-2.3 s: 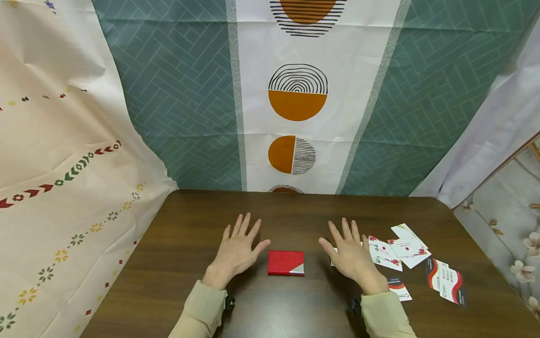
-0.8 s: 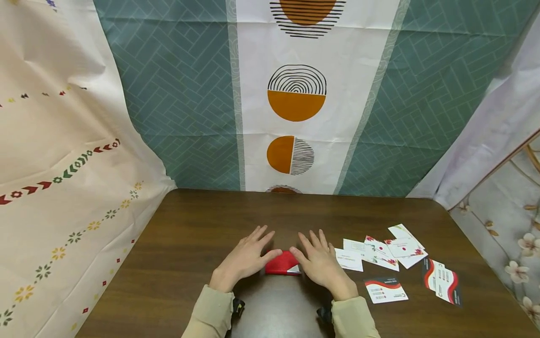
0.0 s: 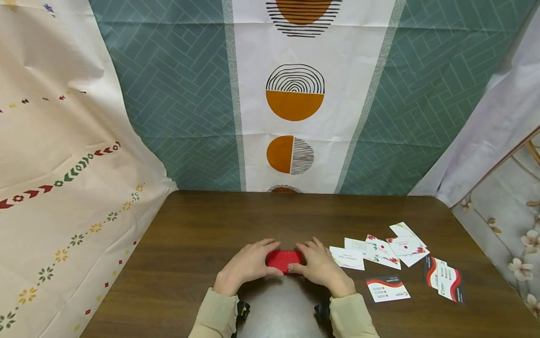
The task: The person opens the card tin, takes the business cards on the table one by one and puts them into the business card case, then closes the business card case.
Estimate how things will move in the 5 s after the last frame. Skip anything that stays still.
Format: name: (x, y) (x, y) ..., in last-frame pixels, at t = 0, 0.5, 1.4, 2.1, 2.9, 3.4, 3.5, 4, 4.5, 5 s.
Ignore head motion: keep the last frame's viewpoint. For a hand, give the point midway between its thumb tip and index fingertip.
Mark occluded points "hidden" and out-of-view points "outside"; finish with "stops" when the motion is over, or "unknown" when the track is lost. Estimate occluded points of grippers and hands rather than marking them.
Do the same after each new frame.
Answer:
left hand: (280, 260) (275, 265) (274, 264) (274, 264) (272, 258) (272, 253) (272, 252) (272, 245) (272, 241) (272, 240)

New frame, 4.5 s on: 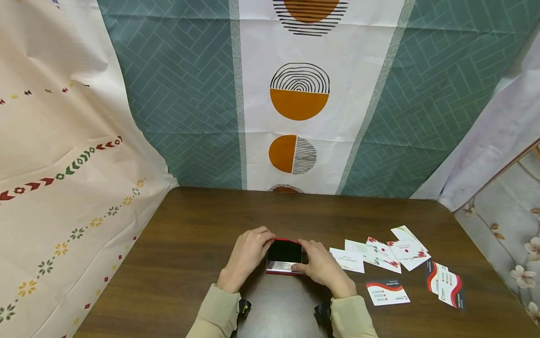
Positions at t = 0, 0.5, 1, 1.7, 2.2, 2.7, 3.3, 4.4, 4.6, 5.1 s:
left hand: (272, 241) (272, 239) (274, 247) (273, 256) (272, 257) stops
right hand: (292, 255) (292, 255) (293, 257) (294, 258) (294, 258) (321, 252) (344, 261) (346, 264) (347, 262) (348, 252)

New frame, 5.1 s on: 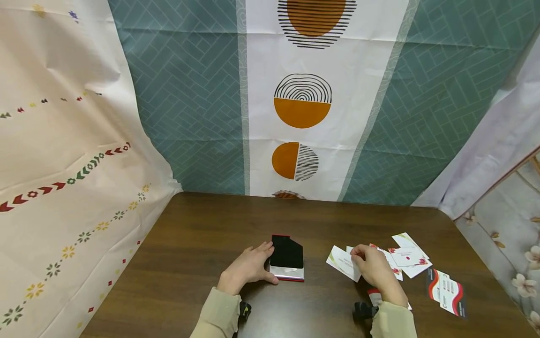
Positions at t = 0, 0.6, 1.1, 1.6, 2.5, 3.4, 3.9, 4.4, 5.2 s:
white business card with yellow-green corner: (343, 264) (330, 252) (312, 239) (292, 242) (288, 247) (287, 256) (286, 263) stops
right hand: (350, 258) (335, 247) (316, 235) (295, 237) (289, 241) (289, 249) (289, 259) (288, 262) (307, 250)

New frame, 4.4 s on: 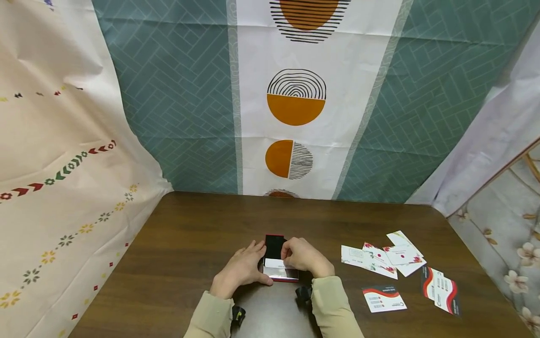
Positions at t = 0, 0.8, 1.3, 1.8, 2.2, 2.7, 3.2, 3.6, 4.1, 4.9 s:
white business card with green print: (357, 257) (357, 257) (357, 257) (355, 256) (355, 256) (352, 259) (341, 248) (325, 242) (309, 240) (283, 246)
right hand: (282, 262) (301, 251) (342, 248) (360, 254) (363, 260) (364, 259) (352, 248) (336, 241) (319, 238) (291, 242)

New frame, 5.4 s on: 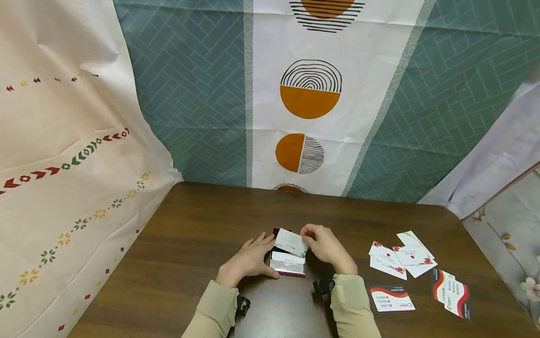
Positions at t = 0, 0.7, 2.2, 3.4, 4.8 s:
white business card with green print: (291, 242) (288, 252) (286, 259) stops
right hand: (299, 239) (295, 246) (293, 258) (330, 262) (394, 298)

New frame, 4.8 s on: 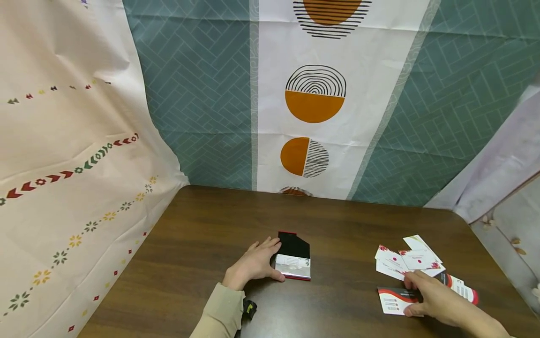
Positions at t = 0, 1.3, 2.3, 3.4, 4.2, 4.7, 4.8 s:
business card with red and black wave: (400, 301) (370, 261) (310, 244) (298, 245) (295, 253) stops
right hand: (401, 303) (378, 261) (315, 240) (303, 242) (297, 245) (298, 250) (298, 251)

